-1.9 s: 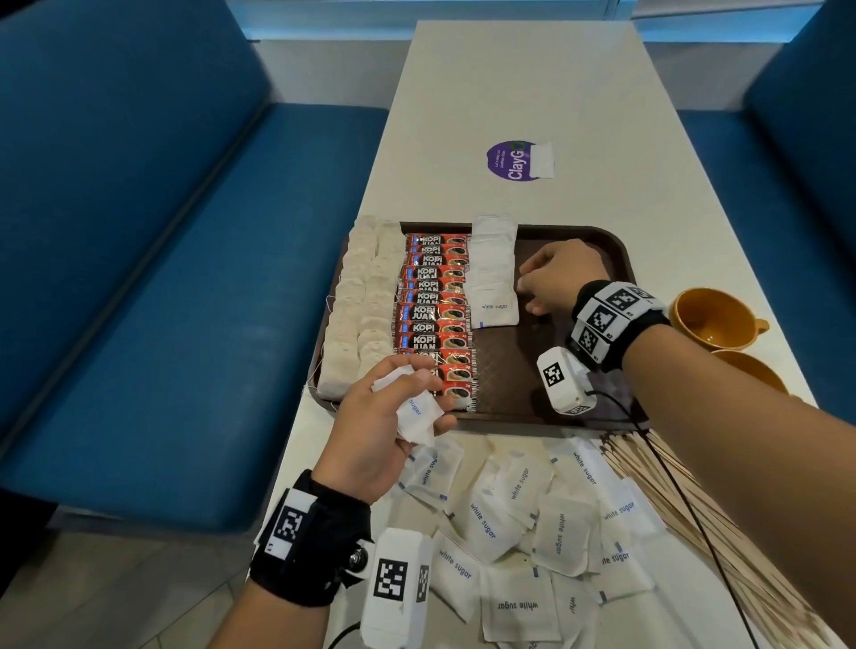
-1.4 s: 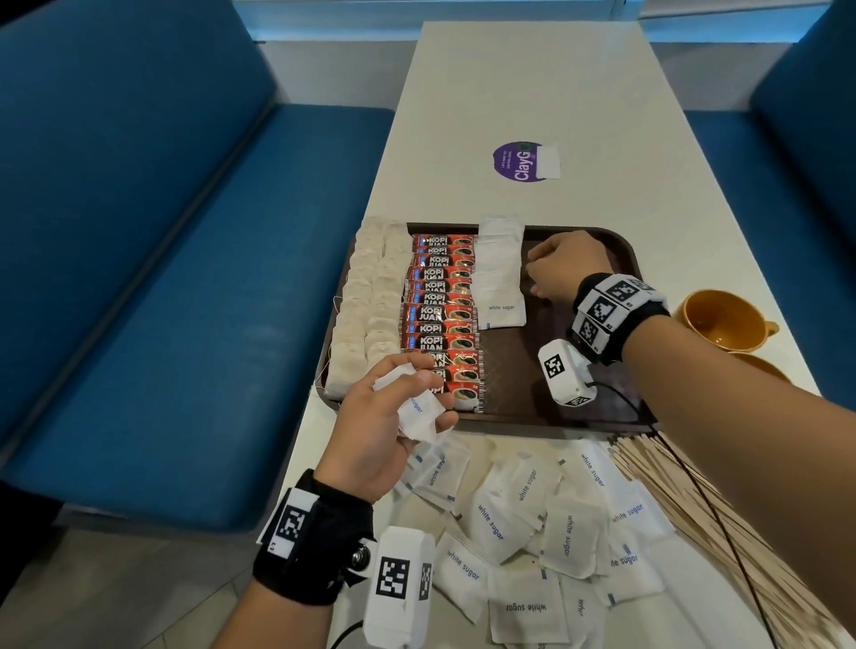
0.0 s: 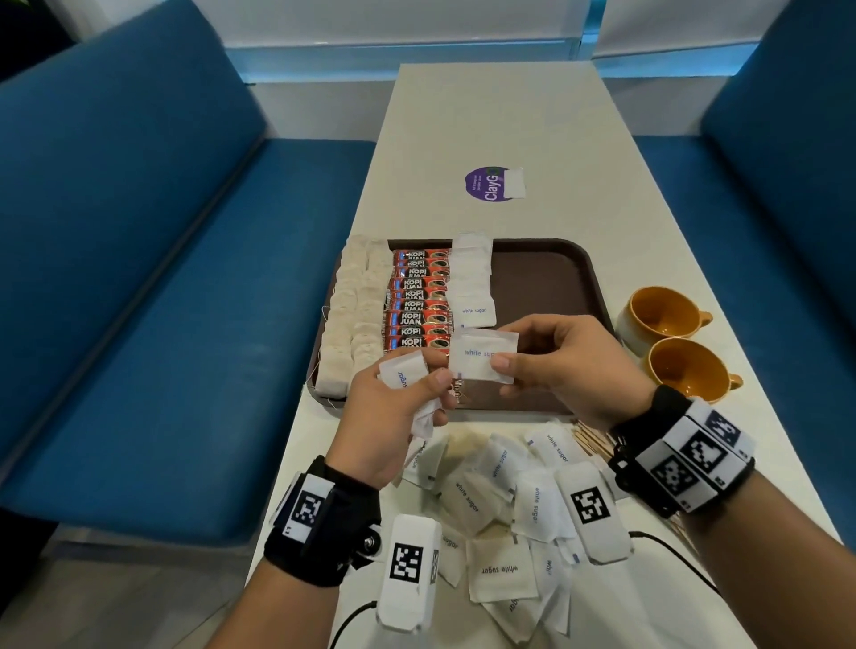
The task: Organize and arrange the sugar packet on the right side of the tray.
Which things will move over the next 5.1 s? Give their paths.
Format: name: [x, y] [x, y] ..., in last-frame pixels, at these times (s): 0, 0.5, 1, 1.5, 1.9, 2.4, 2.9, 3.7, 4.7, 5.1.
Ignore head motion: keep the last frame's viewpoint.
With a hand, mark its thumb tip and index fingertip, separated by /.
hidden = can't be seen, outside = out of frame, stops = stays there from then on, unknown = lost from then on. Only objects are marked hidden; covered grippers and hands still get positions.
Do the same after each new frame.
white sugar packet: [483, 355] [476, 318] [474, 320] [473, 319] [473, 319] [473, 319] hidden hidden hidden hidden
white sugar packet: hidden [407, 380] [405, 384] [441, 365] [475, 374] [470, 359] [489, 329] [478, 330] stops
white sugar packet: hidden hidden hidden hidden hidden [404, 371] [380, 367] [401, 360] [464, 372] [476, 360]
white sugar packet: [423, 419] [410, 414] [409, 413] [423, 423] [426, 420] [429, 416] [402, 410] [405, 415] [427, 419] [425, 420]
left hand: [447, 374]/[445, 361] [414, 382]/[420, 343] [410, 384]/[421, 346] [444, 383]/[447, 356] [462, 379]/[456, 376] [458, 379]/[433, 370] [401, 384]/[398, 347] [412, 386]/[414, 354] [416, 353]/[445, 361] [451, 382]/[448, 384]
right hand: [496, 364]/[492, 347] [487, 325]/[491, 315] [484, 327]/[506, 298] [468, 338]/[473, 334] [481, 381]/[472, 361] [490, 372]/[491, 371] [499, 335]/[509, 333] [489, 329]/[507, 314] [479, 388]/[479, 375] [483, 377]/[479, 360]

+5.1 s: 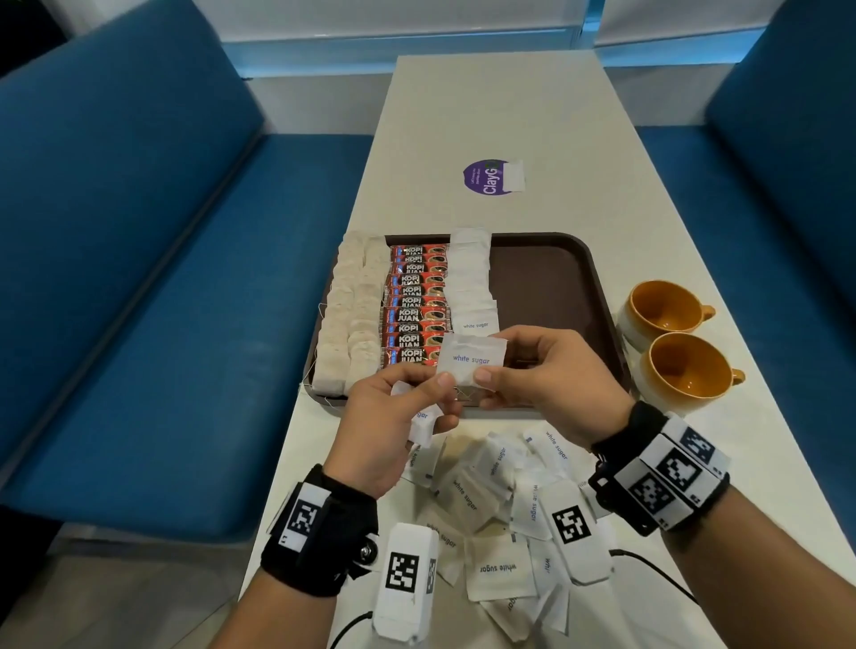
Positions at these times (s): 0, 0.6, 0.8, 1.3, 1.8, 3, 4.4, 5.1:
white sugar packet: [469, 359] [465, 363] [479, 342] [469, 335] [472, 328] [472, 328] hidden hidden
white sugar packet: [421, 419] [419, 405] [408, 391] [403, 396] [405, 394] [468, 356] [481, 351] [481, 353]
left hand: [447, 381]/[444, 382] [426, 341]/[432, 351] [407, 385]/[405, 356] [399, 390]/[396, 353] [411, 377]/[398, 340] [445, 370]/[444, 373] [495, 420]/[473, 361] [505, 418]/[480, 358]
right hand: [480, 375]/[476, 358] [479, 365]/[482, 362] [492, 344]/[499, 337] [481, 345]/[492, 329] [476, 318]/[491, 318] [499, 348]/[503, 357] [483, 348]/[504, 325] [507, 329]/[497, 319]

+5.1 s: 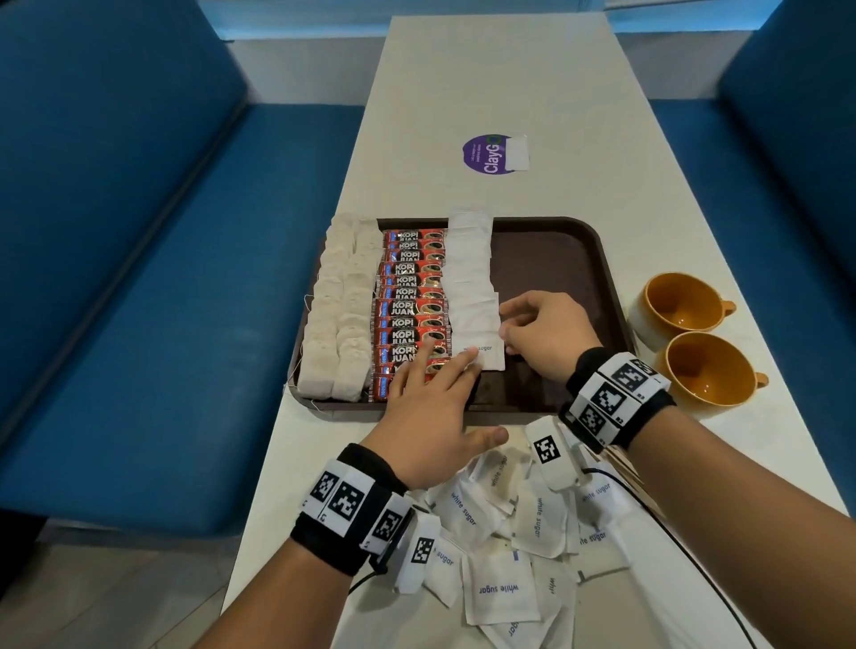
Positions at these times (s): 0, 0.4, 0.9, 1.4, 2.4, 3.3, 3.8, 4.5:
white sugar packet: hidden hidden hidden hidden hidden hidden [546, 521] [542, 489]
left hand: [508, 425]/[481, 356] [490, 375]/[455, 318] [488, 343]/[449, 297] [487, 318]/[449, 280] [488, 285]/[454, 257] [473, 281]/[451, 245] [461, 529]/[484, 478] [462, 518]/[459, 507]
right hand: [510, 325]/[499, 314] [501, 308]/[494, 291] [503, 301]/[493, 276] [497, 286]/[492, 262] [485, 277]/[490, 239] [504, 274]/[502, 250] [527, 542]/[529, 466] [542, 483]/[562, 500]

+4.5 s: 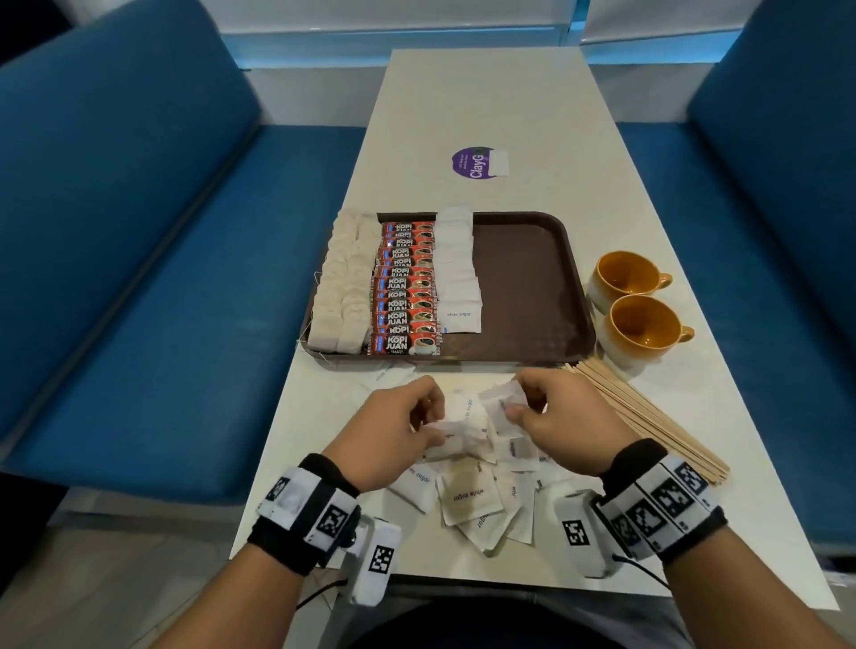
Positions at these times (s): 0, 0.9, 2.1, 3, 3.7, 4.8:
bunch of white sugar packets: [448, 435] [412, 423] [416, 420] [415, 487] [400, 418] [421, 397]
white sugar packet: [504, 405] [458, 433] [458, 431] [478, 419] [468, 443] [438, 385]
left hand: [442, 435]/[439, 421] [409, 438]/[412, 398] [414, 449]/[418, 388] [411, 509]/[417, 488] [403, 427]/[404, 393] [404, 398]/[430, 369]
right hand: [506, 405]/[521, 415] [464, 422]/[469, 404] [451, 454]/[463, 414] [460, 432]/[477, 424] [459, 471]/[464, 421] [430, 410]/[436, 382]

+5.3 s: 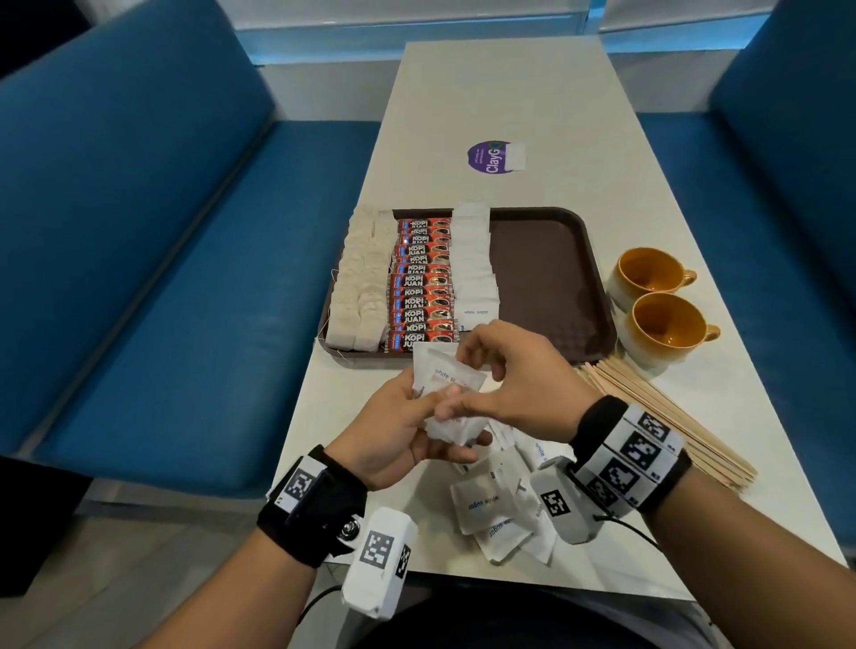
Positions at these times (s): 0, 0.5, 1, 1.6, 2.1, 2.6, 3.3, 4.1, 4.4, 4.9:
bunch of white sugar packets: [447, 391] [455, 398] [447, 399] [417, 418] [403, 409] [339, 385] [340, 397] [390, 402] [417, 404] [388, 415]
white sugar packet: hidden hidden hidden [462, 443] [455, 416] [427, 421] [421, 430] [441, 365] hidden hidden
white sugar packet: [481, 503] [481, 503] [481, 503] [481, 503] [481, 503] [481, 503] [481, 503] [481, 503] [481, 503] [482, 529]
left hand: [460, 385]/[470, 371] [463, 397]/[463, 371] [463, 391]/[468, 365] [434, 433]/[438, 399] [420, 407]/[426, 378] [340, 368]/[354, 372] [337, 374]/[363, 374] [390, 361]/[421, 368] [432, 369]/[455, 370] [406, 408]/[406, 382]
right hand: [441, 408]/[466, 370] [475, 362]/[478, 357] [459, 373]/[454, 372] [470, 458]/[457, 415] [464, 417]/[462, 401] [428, 419]/[429, 393] [428, 441]/[423, 404] [444, 373]/[438, 373] [424, 402]/[430, 360] [535, 590]/[454, 507]

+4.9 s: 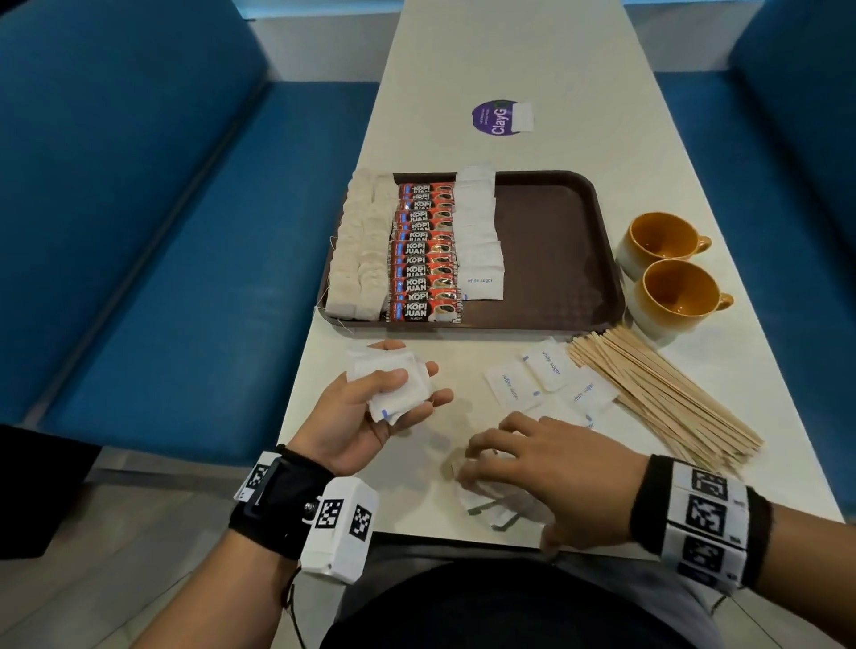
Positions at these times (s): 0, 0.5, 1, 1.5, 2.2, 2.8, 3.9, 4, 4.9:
bunch of white sugar packets: [391, 383] [382, 387] [414, 395] [419, 386] [488, 422] [458, 419] [378, 392] [393, 392] [461, 376]
white sugar packet: [484, 495] [473, 441] [468, 342] hidden hidden hidden hidden hidden hidden
white sugar packet: hidden hidden [501, 444] [501, 444] [501, 444] [487, 461] hidden hidden hidden
white sugar packet: hidden hidden hidden [566, 431] [554, 433] [526, 437] [468, 406] [473, 378] [503, 342]
left hand: [408, 376]/[408, 350] [398, 379]/[400, 338] [394, 349]/[432, 357] [442, 394]/[449, 350] [502, 450]/[500, 409] [471, 429]/[471, 419] [410, 366]/[394, 369] [419, 356]/[412, 364] [476, 360]/[501, 332]
right hand: [536, 553]/[457, 474] [482, 444]/[457, 421] [472, 351]/[470, 342] [532, 368]/[526, 357] [531, 447]/[537, 395] [521, 461]/[512, 409] [471, 429]/[485, 403] [476, 394]/[485, 376] [509, 355]/[519, 341]

